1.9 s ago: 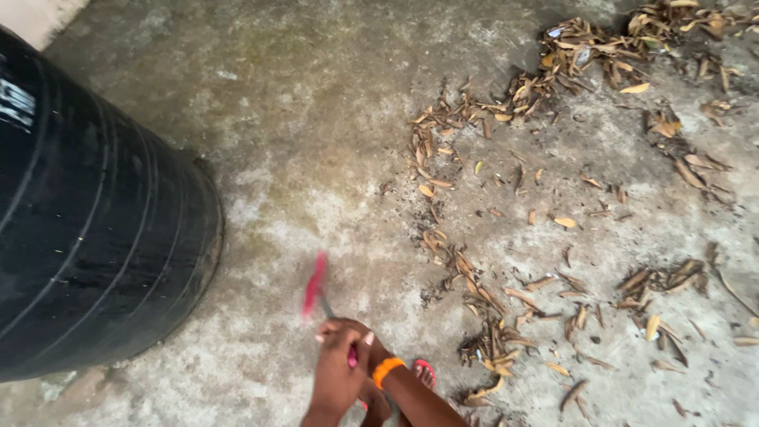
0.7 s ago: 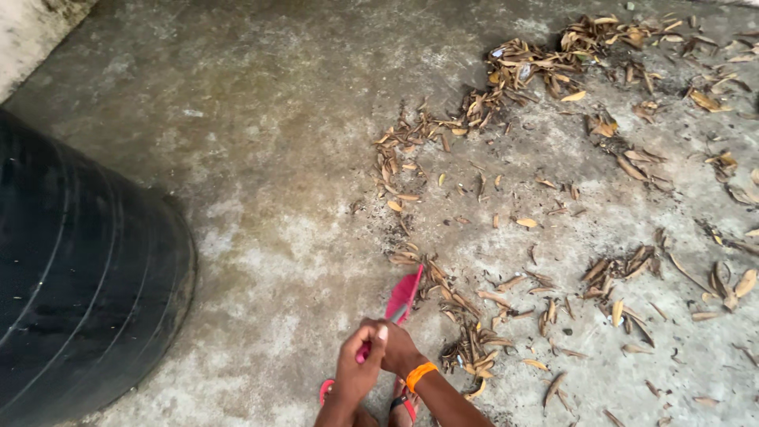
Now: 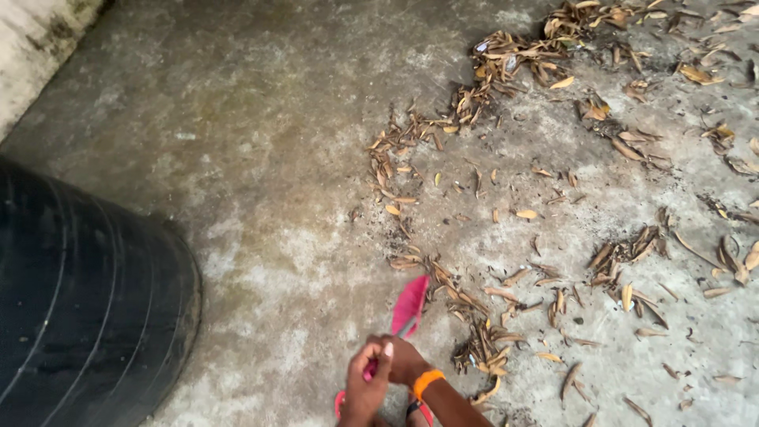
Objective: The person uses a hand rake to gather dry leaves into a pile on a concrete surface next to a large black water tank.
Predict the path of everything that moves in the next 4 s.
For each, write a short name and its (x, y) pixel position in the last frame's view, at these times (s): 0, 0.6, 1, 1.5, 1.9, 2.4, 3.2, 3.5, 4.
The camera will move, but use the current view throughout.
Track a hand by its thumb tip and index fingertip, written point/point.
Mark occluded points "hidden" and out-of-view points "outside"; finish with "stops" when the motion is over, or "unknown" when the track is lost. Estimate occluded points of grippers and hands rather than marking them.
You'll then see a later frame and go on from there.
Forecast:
pink broom with grey handle: (409, 313) (401, 300) (453, 314) (422, 298) (446, 320) (418, 295) (452, 298) (394, 275) (465, 316)
pile of dry brown leaves: (470, 323) (470, 323) (491, 326) (500, 313) (500, 313) (500, 313) (495, 310) (490, 301) (497, 311)
left hand: (390, 350)/(386, 365) (365, 335)/(365, 344) (408, 350)/(409, 364) (401, 327)/(400, 339) (416, 352)/(415, 368) (399, 319)/(396, 331) (412, 325)/(409, 340) (409, 304)/(402, 313) (404, 324)/(406, 333)
right hand: (368, 368)/(370, 357) (345, 351)/(348, 334) (392, 368)/(397, 352) (378, 349)/(379, 335) (393, 375)/(396, 364) (373, 338)/(374, 323) (390, 341)/(393, 333) (374, 313)/(370, 312) (391, 338)/(395, 330)

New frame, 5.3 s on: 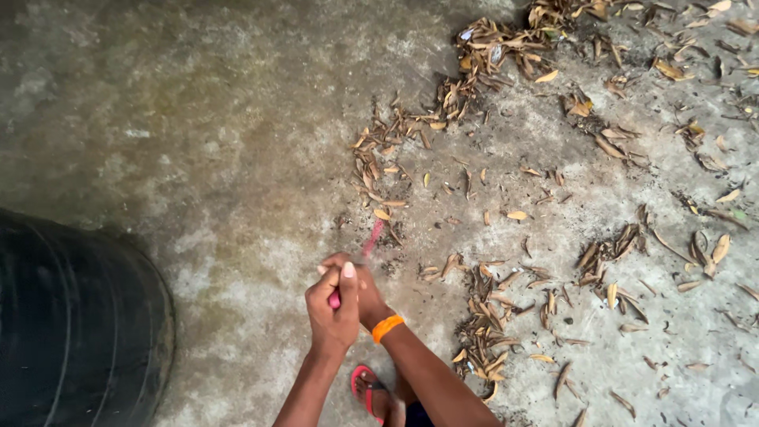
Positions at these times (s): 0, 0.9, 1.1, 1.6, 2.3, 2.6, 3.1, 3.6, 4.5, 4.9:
pink broom with grey handle: (369, 247) (381, 232) (352, 230) (399, 242) (382, 254) (420, 249) (340, 243) (422, 260) (422, 254) (385, 219)
pile of dry brown leaves: (484, 323) (484, 323) (484, 323) (484, 323) (484, 323) (485, 302) (484, 280) (483, 284) (488, 277) (488, 277)
left hand: (349, 270)/(358, 285) (354, 246)/(360, 268) (367, 263)/(362, 279) (374, 265)/(379, 285) (392, 290)/(388, 303) (372, 263)/(376, 278) (381, 265)/(374, 276) (370, 279)/(376, 299) (375, 277)/(379, 296) (386, 248)/(382, 267)
right hand: (328, 277)/(327, 272) (332, 277)/(334, 255) (338, 281)/(336, 274) (351, 293)/(354, 271) (368, 311)/(366, 293) (357, 288)/(367, 275) (340, 280)/(339, 281) (361, 299)/(367, 289) (364, 299)/(371, 287) (357, 267)/(356, 255)

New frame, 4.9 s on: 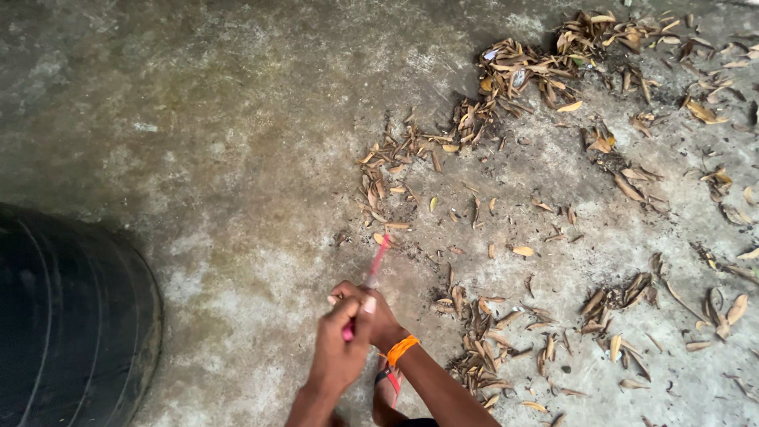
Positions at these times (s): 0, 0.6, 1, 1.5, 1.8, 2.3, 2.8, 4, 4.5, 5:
pink broom with grey handle: (374, 268) (409, 283) (384, 254) (411, 272) (389, 234) (404, 248) (328, 195) (331, 210) (341, 191) (321, 211)
pile of dry brown leaves: (479, 348) (479, 348) (479, 348) (470, 327) stops
left hand: (370, 307)/(362, 327) (389, 329)/(386, 343) (380, 288)/(373, 307) (386, 313)/(388, 324) (361, 262)/(361, 279) (367, 282)/(368, 296) (310, 227)/(306, 240) (327, 247)/(327, 256) (299, 193)/(298, 215) (327, 252)/(319, 266)
right hand: (338, 317)/(339, 302) (365, 337)/(368, 316) (349, 294)/(350, 281) (370, 324)/(372, 306) (340, 282)/(341, 262) (353, 296)/(358, 285) (285, 251)/(288, 231) (309, 268)/(310, 254) (284, 225)/(293, 209) (305, 270)/(305, 262)

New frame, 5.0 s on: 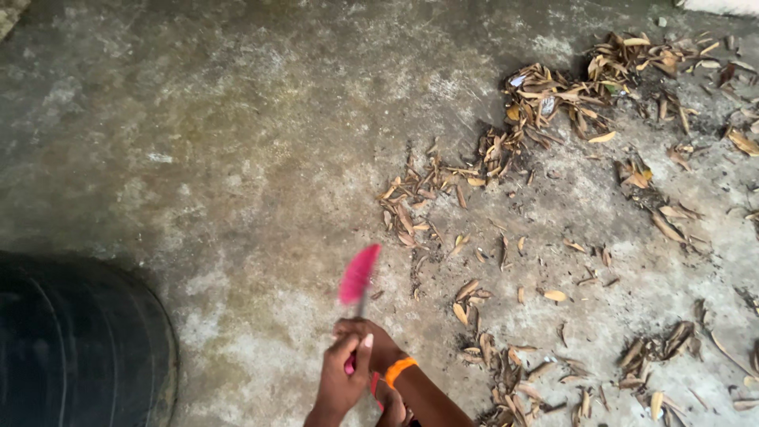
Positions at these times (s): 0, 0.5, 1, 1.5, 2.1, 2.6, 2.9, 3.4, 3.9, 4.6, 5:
pink broom with grey handle: (358, 282) (393, 285) (338, 258) (413, 293) (388, 301) (429, 296) (371, 298) (422, 315) (417, 323) (457, 310) (514, 345)
left hand: (369, 340)/(360, 355) (331, 297)/(340, 314) (372, 316)/(364, 325) (374, 308)/(372, 331) (415, 350)/(410, 358) (389, 334)/(395, 355) (406, 358)/(397, 371) (380, 342)/(379, 365) (416, 377)/(413, 381) (466, 372)/(461, 382) (453, 352)/(456, 370)
right hand: (341, 351)/(340, 340) (317, 318)/(322, 305) (338, 315)/(332, 312) (349, 330)/(356, 315) (378, 360)/(376, 347) (361, 347)/(365, 327) (365, 367)/(365, 354) (350, 357)/(357, 340) (385, 392)/(388, 374) (417, 357)/(419, 346) (431, 363)/(437, 353)

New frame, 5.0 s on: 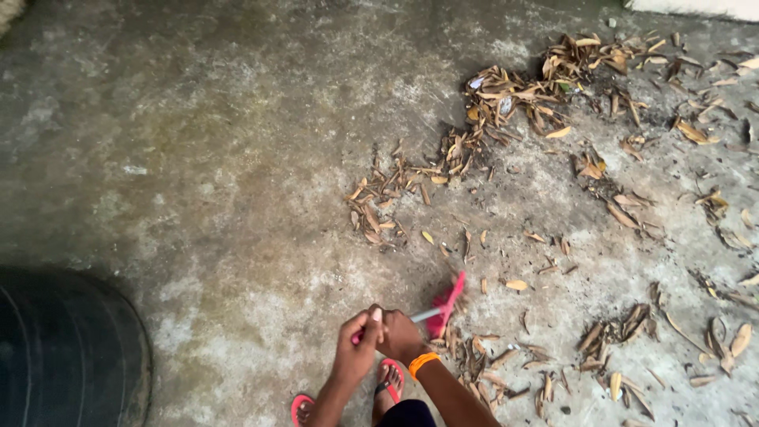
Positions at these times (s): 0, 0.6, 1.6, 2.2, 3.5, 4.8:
pink broom with grey handle: (440, 310) (407, 265) (422, 259) (354, 190) (358, 219) (347, 187)
left hand: (378, 315)/(382, 332) (404, 300)/(405, 303) (387, 303)/(383, 293) (337, 224)/(332, 236) (340, 254)/(342, 263) (319, 201)/(317, 214)
right hand: (369, 332)/(374, 324) (374, 306)/(376, 292) (369, 315)/(374, 300) (317, 238)/(319, 222) (320, 271)/(328, 256) (302, 223)/(305, 208)

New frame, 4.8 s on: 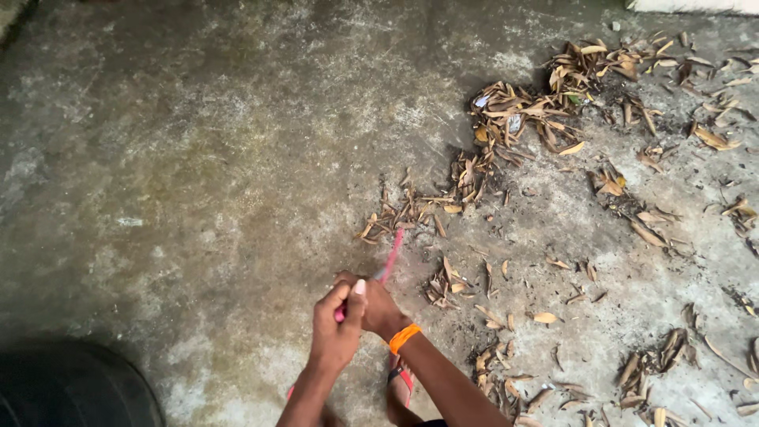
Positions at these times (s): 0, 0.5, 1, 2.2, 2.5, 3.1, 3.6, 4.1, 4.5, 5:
pink broom with grey handle: (388, 266) (450, 308) (379, 265) (392, 286) (439, 297) (403, 291) (415, 277) (362, 286) (372, 278) (284, 278)
pile of dry brown leaves: (496, 372) (499, 362) (488, 343) stops
left hand: (361, 291)/(359, 306) (385, 312)/(387, 333) (390, 306)/(391, 303) (390, 328)/(383, 342) (378, 307)/(382, 322) (404, 332)/(400, 343) (384, 287)/(384, 308) (374, 331)/(371, 341) (336, 305)/(337, 323) (319, 323)/(317, 334)
right hand: (337, 308)/(338, 288) (382, 329)/(386, 320) (355, 311)/(354, 300) (369, 339)/(367, 327) (363, 319)/(369, 310) (378, 343)/(380, 330) (364, 310)/(366, 298) (354, 352)/(352, 331) (317, 328)/(321, 311) (295, 340)/(289, 334)

